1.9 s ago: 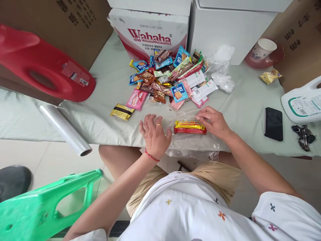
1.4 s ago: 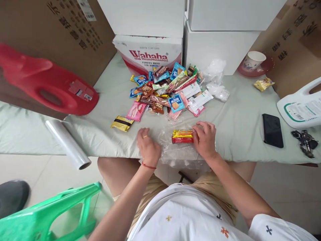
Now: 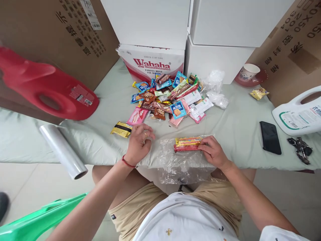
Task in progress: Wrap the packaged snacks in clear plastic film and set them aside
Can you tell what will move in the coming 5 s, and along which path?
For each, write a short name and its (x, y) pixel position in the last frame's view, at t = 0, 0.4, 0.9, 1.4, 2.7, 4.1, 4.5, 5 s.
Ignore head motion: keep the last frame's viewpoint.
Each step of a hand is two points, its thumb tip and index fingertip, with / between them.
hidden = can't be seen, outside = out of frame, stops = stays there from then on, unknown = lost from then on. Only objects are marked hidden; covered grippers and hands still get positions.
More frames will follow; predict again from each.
clear plastic film sheet: (182, 158) (187, 162) (189, 161) (187, 149) (195, 145) (182, 148) (186, 145) (186, 144)
left hand: (149, 139)/(156, 140) (186, 151)/(192, 149) (182, 150)/(191, 149) (174, 138)/(175, 133) (191, 149)/(194, 139) (178, 143)/(172, 145) (183, 145)/(187, 142) (182, 149)/(182, 135)
right hand: (204, 148)/(197, 150) (210, 152)/(202, 154) (205, 174)/(198, 173) (194, 134)/(193, 136) (211, 138)/(212, 139) (185, 153)/(181, 140) (187, 156)/(189, 137) (192, 156)/(191, 136)

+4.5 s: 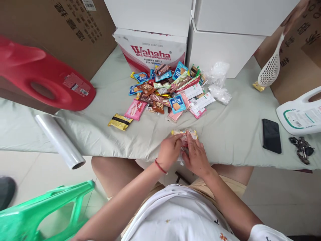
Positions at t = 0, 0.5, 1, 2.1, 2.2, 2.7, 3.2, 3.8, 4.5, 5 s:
red and yellow snack bars: (184, 139) (184, 138) (187, 136) (180, 137) (181, 137) (179, 134) (170, 158) (174, 158) (242, 143) (252, 63)
clear plastic film sheet: (184, 140) (184, 139) (187, 136) (180, 137) (181, 137) (179, 134) (170, 158) (174, 158) (242, 143) (252, 63)
left hand: (181, 140)/(185, 137) (179, 144)/(180, 130) (185, 139)/(188, 132) (184, 143)/(185, 120) (184, 144)/(185, 121) (166, 134)/(161, 117) (179, 142)/(176, 133) (179, 142)/(179, 130) (169, 140)/(171, 135) (147, 152)/(136, 161)
right hand: (184, 151)/(187, 132) (189, 151)/(190, 131) (190, 151)/(190, 130) (186, 147)/(180, 132) (186, 147)/(180, 130) (184, 141)/(184, 129) (181, 147)/(172, 151) (179, 155)/(177, 157) (243, 147)/(243, 150) (243, 81)/(242, 81)

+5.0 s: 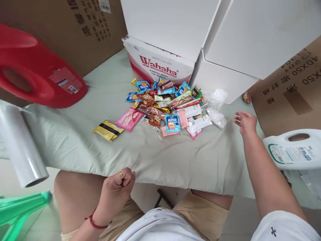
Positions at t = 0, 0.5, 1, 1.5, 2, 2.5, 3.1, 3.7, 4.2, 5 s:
clear plastic film sheet: (216, 117) (216, 117) (208, 127) (179, 146) (178, 147) (179, 158) (179, 149) (180, 159) (184, 153) (178, 148)
left hand: (135, 172)/(120, 185) (154, 180)/(140, 190) (166, 181)/(163, 183) (170, 148)/(166, 151) (171, 144)/(169, 147) (169, 151)/(165, 147) (170, 152)/(165, 143) (170, 151)/(168, 150) (183, 158)/(176, 146) (151, 143)/(154, 148)
right hand: (239, 109)/(238, 110) (230, 121)/(229, 117) (211, 133)/(210, 131) (191, 146)/(191, 146) (191, 148)/(190, 149) (184, 152)/(182, 152) (190, 142)/(192, 139) (188, 146)/(185, 145) (191, 150)/(188, 148) (198, 141)/(198, 142)

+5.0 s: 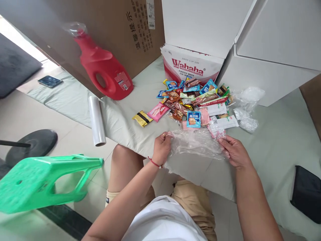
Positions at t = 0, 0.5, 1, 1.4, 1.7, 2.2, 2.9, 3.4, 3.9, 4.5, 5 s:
clear plastic film sheet: (196, 143) (186, 147) (200, 177) (193, 168) (201, 157) (203, 163) (214, 162) (209, 159) (210, 158) (202, 164) (201, 164)
left hand: (171, 133)/(173, 139) (174, 135)/(175, 150) (178, 171)/(175, 165) (149, 143)/(152, 141) (186, 168)/(189, 168) (179, 171)/(186, 166) (194, 145)/(195, 146) (180, 149)/(180, 152) (190, 142)/(192, 137) (174, 148)/(177, 139) (153, 154)/(150, 162)
right hand: (217, 139)/(217, 142) (197, 157)/(199, 144) (214, 154)/(214, 157) (203, 145)/(208, 145) (203, 135)/(204, 130) (216, 126)/(214, 123) (197, 174)/(186, 165) (192, 176)/(182, 169) (193, 176)/(181, 166) (192, 217)/(180, 214) (177, 151)/(172, 145)

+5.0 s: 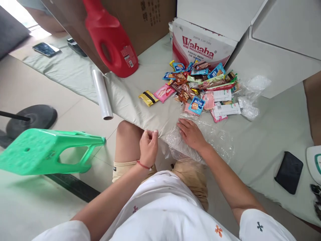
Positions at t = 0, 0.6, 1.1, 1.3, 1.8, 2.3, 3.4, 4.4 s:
left hand: (159, 129)/(156, 136) (171, 150)/(164, 151) (151, 148)/(148, 148) (176, 134)/(182, 138) (188, 120)/(192, 116) (189, 124)/(192, 113) (194, 135)/(196, 123) (191, 134)/(193, 121)
right hand: (181, 130)/(176, 124) (180, 131)/(176, 124) (177, 130)/(172, 124) (175, 135)/(170, 127) (174, 141)/(170, 134) (218, 132)/(218, 125) (200, 142)/(195, 134) (230, 120)/(226, 109)

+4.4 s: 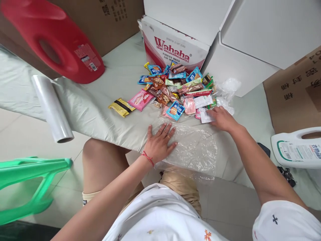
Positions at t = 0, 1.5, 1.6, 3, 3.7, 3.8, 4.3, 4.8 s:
clear plastic film sheet: (190, 149) (187, 153) (187, 154) (185, 149) (184, 152) (186, 152) (187, 150) (188, 155)
white snack packet: (208, 115) (183, 148) (183, 159) (181, 153) (183, 150) (183, 150) (183, 150) (188, 142)
white snack packet: (203, 101) (182, 146) (181, 146) (181, 150) (184, 149) (184, 149) (184, 149) (188, 141)
left hand: (177, 143)/(177, 129) (172, 138)/(176, 128) (171, 138)/(176, 128) (170, 137)/(174, 127) (166, 133)/(169, 124) (168, 131)/(172, 122) (171, 122)/(175, 122) (166, 144)/(173, 145)
right hand: (212, 122)/(207, 112) (188, 151)/(187, 143) (185, 150)/(184, 143) (188, 159)/(185, 148) (192, 132)/(193, 121) (193, 132)/(193, 124) (196, 125)/(197, 125) (206, 143)/(201, 144)

